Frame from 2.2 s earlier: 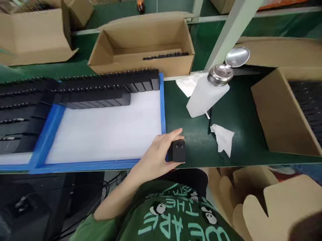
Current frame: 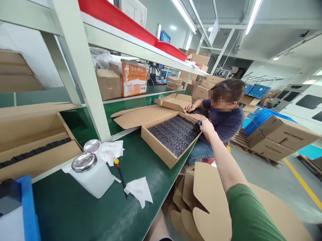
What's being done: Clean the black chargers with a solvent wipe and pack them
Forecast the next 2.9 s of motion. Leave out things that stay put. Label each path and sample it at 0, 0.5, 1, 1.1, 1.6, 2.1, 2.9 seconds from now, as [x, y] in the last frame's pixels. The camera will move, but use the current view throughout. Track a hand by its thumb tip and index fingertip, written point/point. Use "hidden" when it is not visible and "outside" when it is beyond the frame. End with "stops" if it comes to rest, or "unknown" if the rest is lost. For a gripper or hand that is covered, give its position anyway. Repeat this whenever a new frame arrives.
right hand: [195, 119]/[198, 116] [199, 125]/[201, 122] [172, 167]/[166, 159] outside unknown

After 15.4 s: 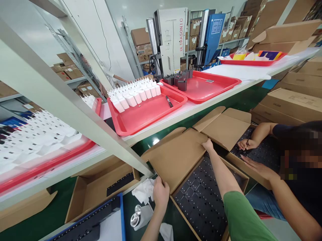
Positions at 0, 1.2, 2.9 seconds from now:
shallow lidded cardboard box full of black chargers: [199, 186] [194, 189] [205, 192]
left hand: [166, 180]/[163, 180] [175, 189]/[172, 188] [167, 197]/[163, 191]
right hand: [200, 139]/[203, 139] [149, 142]/[148, 137] [192, 190]/[192, 186]

